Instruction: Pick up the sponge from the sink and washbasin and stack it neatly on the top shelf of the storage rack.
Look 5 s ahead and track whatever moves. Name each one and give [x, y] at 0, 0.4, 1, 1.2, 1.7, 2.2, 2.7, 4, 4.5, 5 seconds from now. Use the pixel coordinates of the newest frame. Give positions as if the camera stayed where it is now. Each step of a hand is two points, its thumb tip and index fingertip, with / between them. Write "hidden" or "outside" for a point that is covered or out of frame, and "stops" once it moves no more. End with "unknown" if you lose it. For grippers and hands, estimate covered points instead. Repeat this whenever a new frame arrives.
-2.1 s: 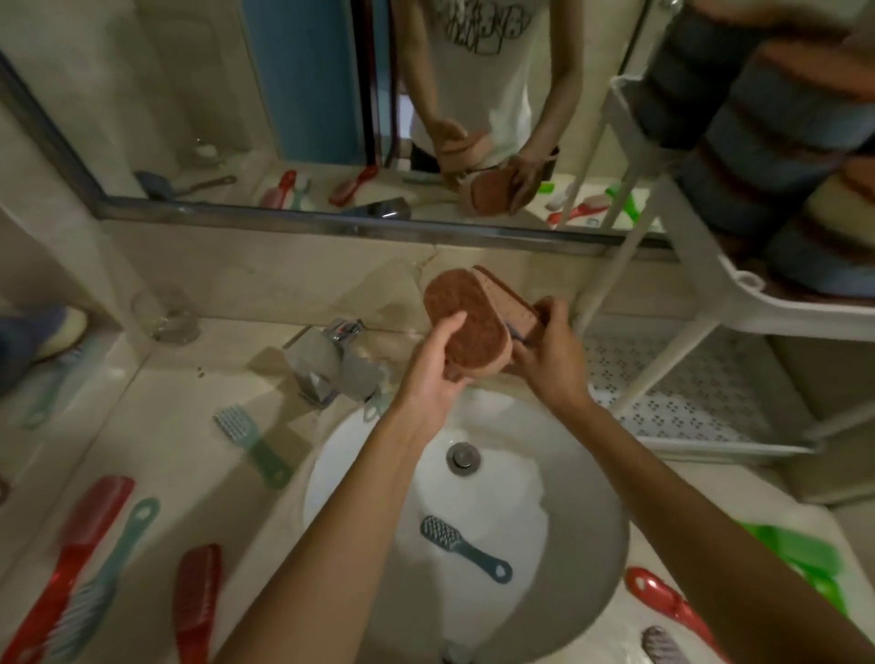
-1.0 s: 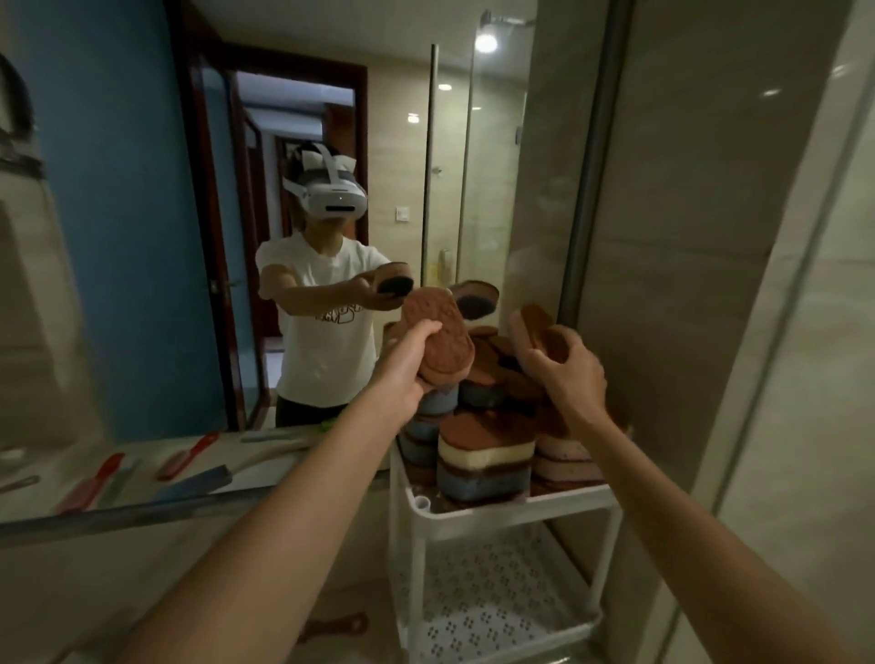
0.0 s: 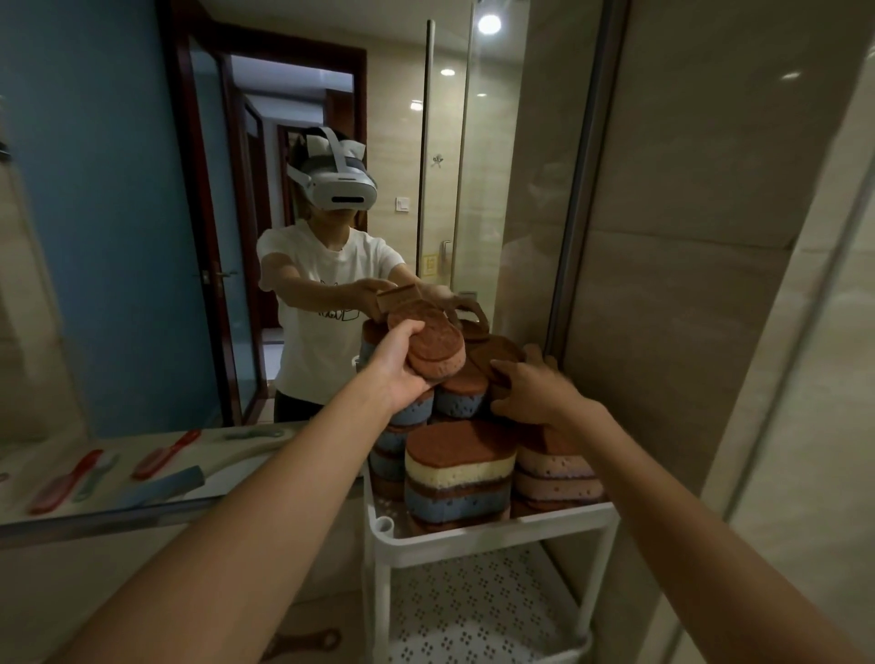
pink sponge with brown top: [494, 361] [507, 377] stops
pink sponge with brown top: [428, 341] [477, 314] [545, 359] [541, 365] [539, 365] [538, 363] hidden hidden hidden hidden
left hand: [426, 324]/[432, 328] [487, 302]/[497, 313] [506, 370]/[498, 354] [497, 377]/[493, 355] [498, 379]/[495, 359] [494, 379]/[491, 360] [456, 337]/[465, 340] outside outside outside
right hand: [489, 406]/[490, 360] [486, 351]/[506, 292] [542, 350]/[542, 334] [535, 351]/[536, 341] [535, 372]/[523, 354] [533, 392]/[524, 359] [523, 375]/[500, 361] outside outside outside

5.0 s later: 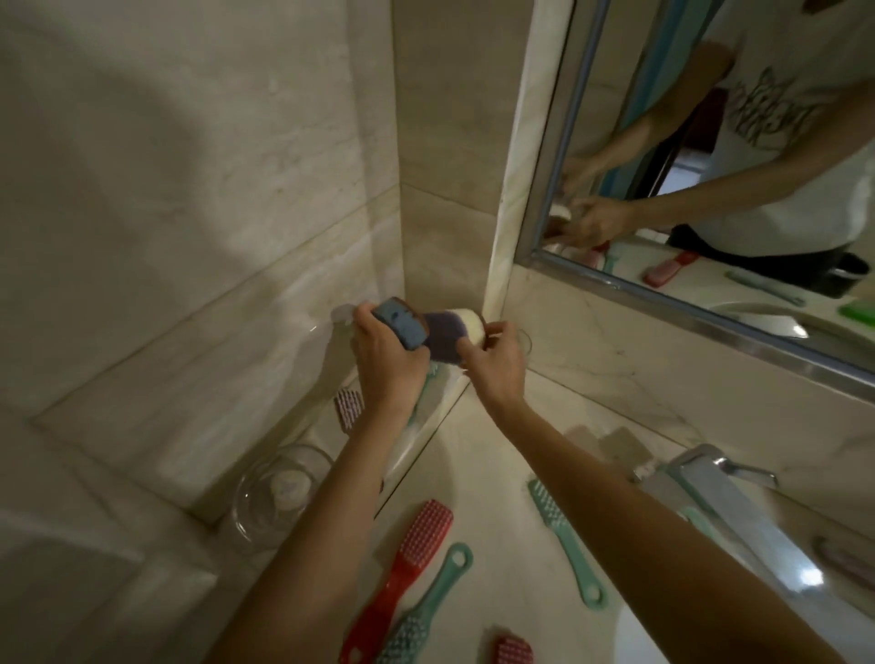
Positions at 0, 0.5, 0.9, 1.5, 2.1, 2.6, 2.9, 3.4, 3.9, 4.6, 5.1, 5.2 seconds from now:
blue sponge with brown top: [402, 323] [702, 360] hidden hidden hidden hidden hidden hidden hidden hidden hidden hidden
yellow sponge with brown top: [454, 335] [865, 423] hidden hidden hidden hidden hidden hidden hidden hidden hidden hidden
left hand: [422, 341]/[376, 305] [767, 402]/[651, 345] unknown
right hand: [458, 339]/[479, 330] [869, 477]/[874, 487] unknown

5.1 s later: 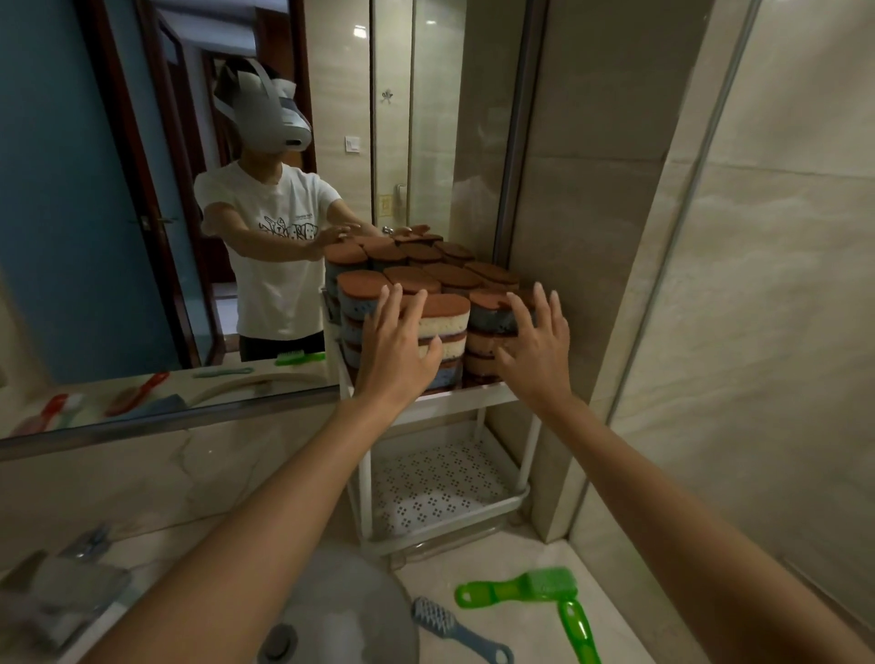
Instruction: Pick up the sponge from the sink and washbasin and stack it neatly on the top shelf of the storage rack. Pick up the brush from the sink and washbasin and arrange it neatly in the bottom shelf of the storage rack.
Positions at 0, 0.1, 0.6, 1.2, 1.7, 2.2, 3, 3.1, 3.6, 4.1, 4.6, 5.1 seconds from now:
small pink brush: hidden hidden outside outside [418, 641] [408, 611] [396, 485] [397, 481] [387, 482] [379, 481] stops
small blue brush: [461, 631] [461, 631] [461, 631] [461, 631] [458, 635] [464, 600] [453, 468] [449, 465] [424, 471] [402, 471] stops
left hand: [435, 331]/[421, 282] [435, 335]/[419, 287] [409, 618]/[408, 595] outside [410, 624]/[408, 618] [422, 602]/[405, 581] [404, 510]/[387, 487] [404, 505]/[393, 483] [398, 510]/[389, 497] [399, 501]/[383, 482] [397, 500]/[367, 477] [393, 503]/[367, 483]
right hand: [499, 342]/[510, 292] [502, 352]/[503, 307] outside/[472, 637] outside [459, 650]/[464, 626] [468, 623]/[475, 608] [443, 487]/[446, 494] [439, 484]/[441, 492] [427, 488]/[423, 482] [407, 489]/[399, 489] [407, 490]/[396, 483] [402, 495]/[397, 490]

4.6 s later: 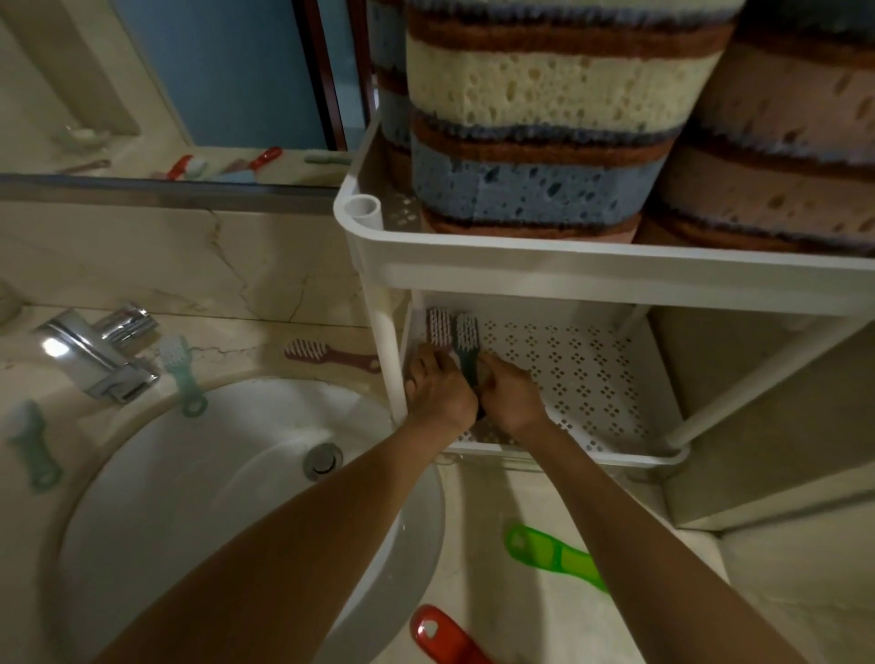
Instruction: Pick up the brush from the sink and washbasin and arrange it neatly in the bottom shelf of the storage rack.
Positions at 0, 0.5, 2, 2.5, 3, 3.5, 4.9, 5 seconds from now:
small mint green brush: hidden hidden outside outside outside [72, 553] [504, 361] [499, 359]
small mint green brush: hidden hidden outside outside outside outside [482, 384] [477, 382]
left hand: [466, 386]/[437, 339] [460, 387]/[435, 348] outside outside outside outside [508, 379]/[495, 366] [504, 372]/[491, 367]
right hand: [484, 377]/[476, 360] [475, 381]/[473, 369] outside outside outside [33, 597]/[72, 564] [511, 366]/[516, 369] [504, 363]/[511, 361]

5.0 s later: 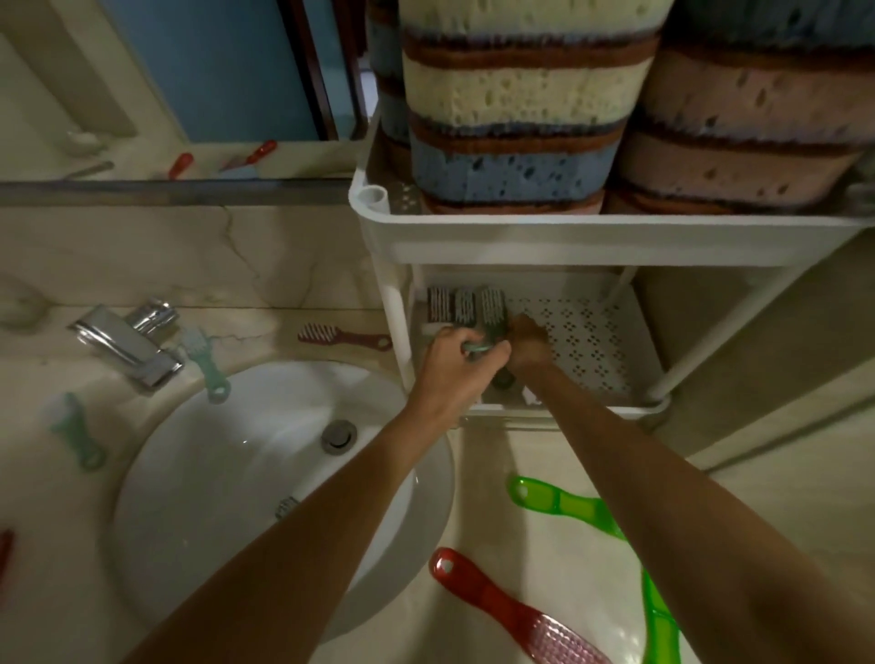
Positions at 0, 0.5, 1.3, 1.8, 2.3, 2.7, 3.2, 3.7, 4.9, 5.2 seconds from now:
small mint green brush: [477, 349] [463, 334] [524, 348] [517, 342] stops
small blue brush: [288, 509] [288, 509] [288, 509] [288, 509] [288, 509] [288, 509] [300, 527] [260, 513] [194, 458] [295, 464]
small mint green brush: [78, 433] [78, 433] [78, 433] [78, 433] [78, 433] [78, 433] [78, 433] [78, 433] [89, 450] [218, 462]
left hand: [501, 337]/[490, 335] [478, 349]/[492, 340] [507, 386]/[501, 364] [511, 392]/[499, 365] [500, 385]/[497, 361] [318, 478]/[326, 484] [245, 524]/[252, 532] [183, 504]/[199, 507] [68, 477]/[86, 476] [194, 499]/[188, 516]
right hand: [502, 334]/[508, 332] [508, 325]/[496, 336] [523, 335]/[517, 323] [529, 317]/[522, 320] [543, 338]/[544, 327] [414, 466]/[402, 457] [314, 550]/[326, 528] [276, 537]/[287, 525] [206, 480]/[217, 473] [297, 487]/[310, 485]

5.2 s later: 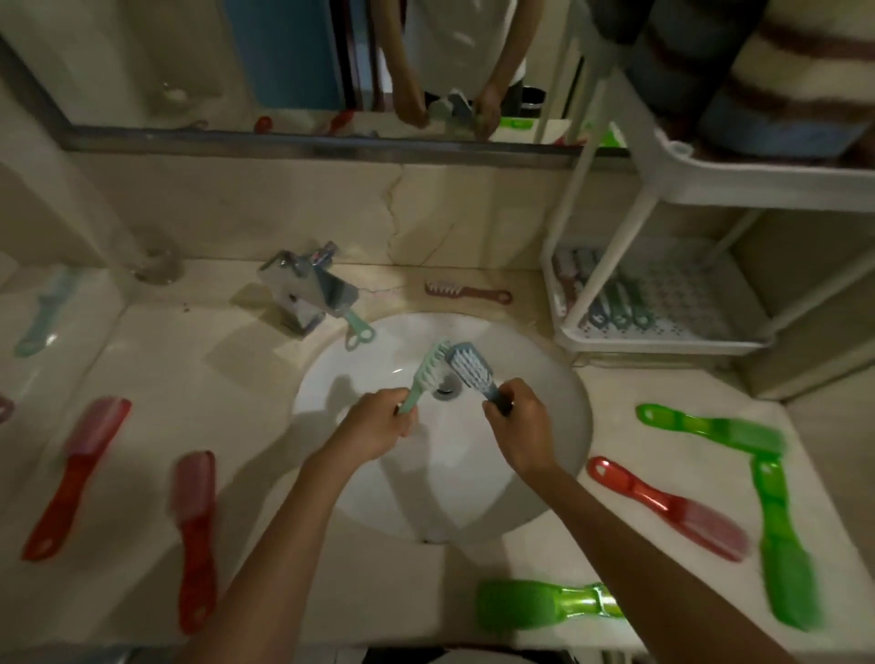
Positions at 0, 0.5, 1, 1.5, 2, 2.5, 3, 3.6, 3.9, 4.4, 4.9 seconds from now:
small blue brush: [485, 385] [713, 329] [675, 288] [653, 289] stops
small mint green brush: [420, 383] [650, 320] [613, 284] [612, 282] [694, 283] [668, 284] [674, 289] stops
small mint green brush: [354, 322] [354, 322] [354, 322] [354, 322] [354, 322] [354, 322] [354, 322] [354, 322] [354, 322] [356, 307] [436, 357]
small pink brush: [468, 292] [468, 292] [468, 292] [468, 292] [468, 292] [468, 292] [468, 292] [468, 292] [462, 290] [464, 303] [503, 349]
left hand: [405, 413]/[414, 422] [639, 352]/[649, 361] [621, 304]/[627, 312] [618, 305]/[618, 307] [649, 304]/[642, 306] [643, 320]/[625, 312] [651, 309]/[639, 287] [428, 354]/[424, 356] [385, 352]/[346, 343] [383, 336]/[381, 331] [427, 401]/[439, 389]
right hand: [490, 403]/[497, 402] [691, 348]/[692, 360] [673, 296]/[674, 301] [665, 284]/[659, 283] [703, 285]/[703, 295] [693, 276]/[681, 287] [698, 291]/[696, 276] [488, 336]/[484, 318] [478, 296]/[475, 283] [480, 309]/[482, 297] [516, 369]/[521, 363]

